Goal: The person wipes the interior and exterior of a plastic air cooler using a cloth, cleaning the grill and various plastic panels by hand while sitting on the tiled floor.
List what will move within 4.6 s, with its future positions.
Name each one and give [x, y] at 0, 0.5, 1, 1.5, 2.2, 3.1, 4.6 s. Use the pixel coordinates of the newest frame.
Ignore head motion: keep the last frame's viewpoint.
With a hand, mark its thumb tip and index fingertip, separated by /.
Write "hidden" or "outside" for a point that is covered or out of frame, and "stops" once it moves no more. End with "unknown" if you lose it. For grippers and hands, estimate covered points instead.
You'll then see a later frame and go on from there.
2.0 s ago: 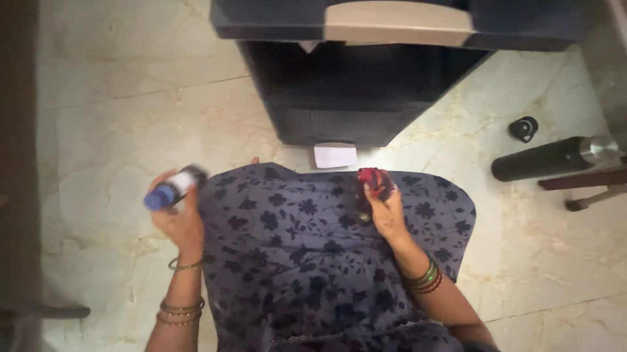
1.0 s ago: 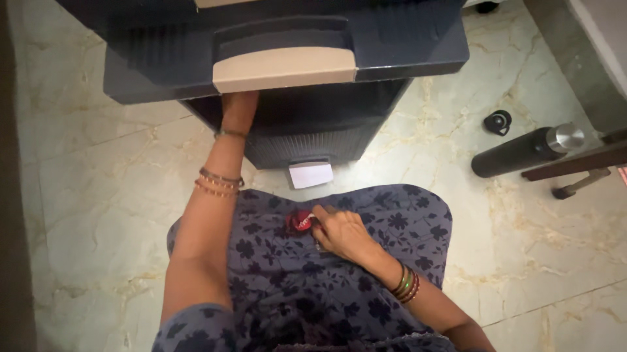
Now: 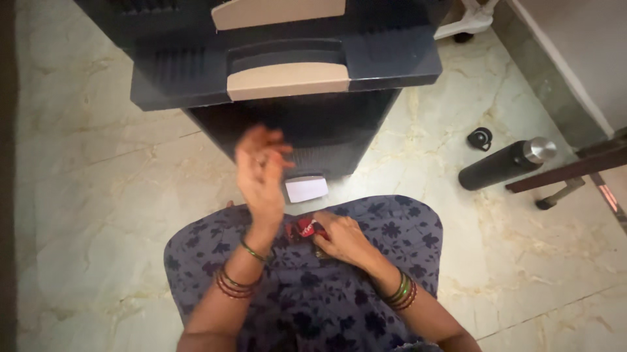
red and dark patterned cloth: [305, 230] [310, 228] [313, 229] [331, 230] [359, 232] [258, 73] [170, 176]
ribbed grey door flap with beige handle: [286, 59] [290, 57] [306, 110] [306, 143] [283, 124] [265, 134] [303, 129]
left hand: [277, 154]/[264, 130] [224, 82]/[237, 93] [222, 170]/[245, 179] [245, 245]/[260, 241] [180, 178]/[198, 169] [219, 187]/[219, 158] [174, 196]/[222, 162]
right hand: [316, 236]/[314, 217] [318, 235]/[318, 221] [320, 235]/[322, 221] [325, 225]/[325, 214] [355, 260]/[357, 225] [251, 95]/[273, 52] [193, 187]/[166, 170]

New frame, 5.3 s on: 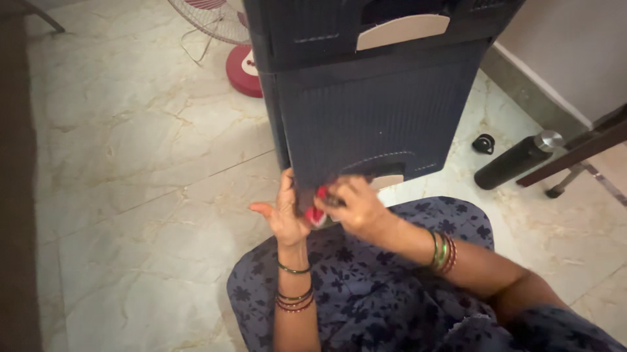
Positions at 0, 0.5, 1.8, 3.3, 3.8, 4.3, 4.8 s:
red and dark patterned cloth: [320, 206] [329, 169] [382, 174] [415, 167] [459, 174] [543, 327] [549, 336]
ribbed grey door flap with beige handle: [372, 125] [369, 120] [336, 130] [324, 132] [316, 113] stops
left hand: [261, 198]/[296, 166] [270, 197]/[299, 169] [302, 186]/[297, 169] [318, 171]/[267, 165] [259, 201]/[224, 201] outside outside
right hand: [336, 203]/[316, 190] [342, 169]/[327, 163] [392, 185]/[382, 171] [420, 174]/[417, 145] [469, 179]/[462, 172] [534, 312]/[549, 311] [531, 333]/[536, 311]

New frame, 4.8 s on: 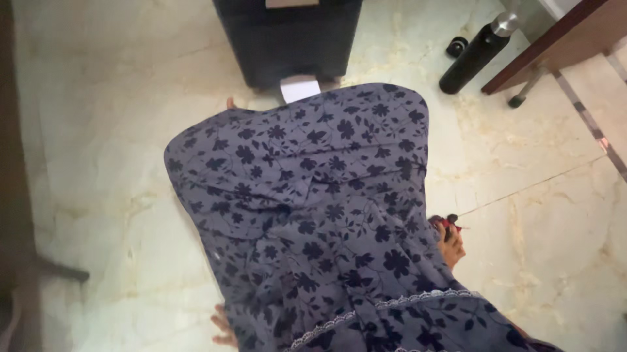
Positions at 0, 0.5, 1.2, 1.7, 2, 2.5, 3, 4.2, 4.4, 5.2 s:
red and dark patterned cloth: [446, 225] [443, 192] [418, 32] [319, 47] [318, 46] [341, 27] [360, 58] outside [209, 3] [212, 10]
ribbed grey door flap with beige handle: [296, 47] [296, 47] [296, 47] [268, 7] [267, 13] [265, 11] outside [250, 3] outside outside
left hand: [231, 298]/[219, 302] [257, 277]/[249, 283] [172, 41]/[174, 35] [288, 85]/[284, 58] [291, 80]/[286, 61] [289, 82]/[287, 74] [281, 72]/[283, 58] [243, 80]/[239, 66] [232, 81]/[233, 75] [215, 72]/[228, 62]
right hand: [433, 223]/[441, 205] [425, 190]/[444, 177] [428, 7]/[429, 8] [310, 40]/[317, 55] [310, 37]/[318, 47] [336, 9]/[341, 25] [344, 38]/[343, 51] [236, 1]/outside [221, 11]/outside [229, 10]/outside

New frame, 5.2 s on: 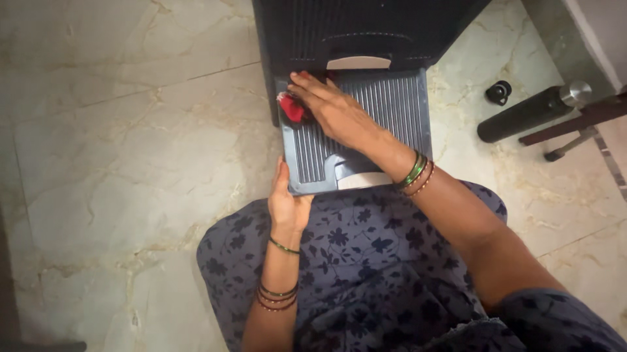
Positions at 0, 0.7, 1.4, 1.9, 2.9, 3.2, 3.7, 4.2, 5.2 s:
red and dark patterned cloth: [293, 106] [304, 139] [334, 153] [334, 176] [351, 79] [354, 142] [361, 101] [363, 88] [397, 82]
right hand: [312, 107]/[292, 87] [321, 138]/[299, 116] [350, 153]/[327, 131] [360, 176]/[334, 152] [362, 110]/[337, 83] [371, 173]/[345, 150] [364, 127]/[361, 94] [367, 109]/[366, 78] [396, 82]/[401, 64]

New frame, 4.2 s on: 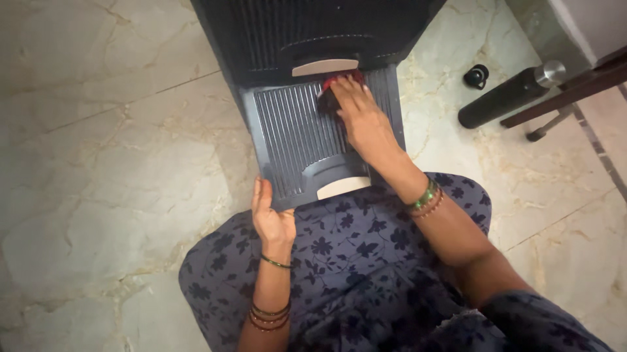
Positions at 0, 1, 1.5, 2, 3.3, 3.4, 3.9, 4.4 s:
red and dark patterned cloth: [333, 93] [367, 84] [387, 167] [384, 87] [392, 98] [393, 125] [426, 176] [369, 109]
right hand: [340, 114]/[335, 83] [366, 84]/[369, 66] [399, 191]/[378, 172] [392, 84]/[394, 65] [400, 104]/[395, 85] [398, 133]/[392, 115] [433, 163]/[420, 143] [345, 136]/[376, 92]

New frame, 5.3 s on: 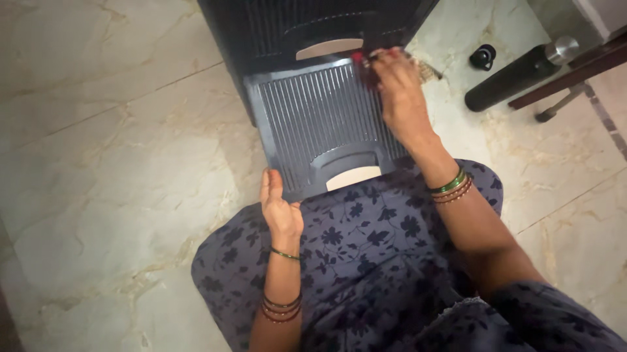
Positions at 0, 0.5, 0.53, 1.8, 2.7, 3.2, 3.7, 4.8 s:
red and dark patterned cloth: [377, 67] [303, 130] [303, 128] [326, 138] [333, 166] [347, 191] [297, 158] [436, 167]
ribbed grey door flap with beige handle: [331, 125] [337, 117] [339, 115] [333, 116] [333, 120] [334, 122] [333, 117] [327, 121]
right hand: [379, 90]/[368, 68] [299, 158]/[276, 140] [305, 154]/[282, 138] [339, 168]/[317, 149] [343, 181]/[339, 164] [362, 170]/[348, 169] [310, 185]/[299, 160] [433, 170]/[441, 143]

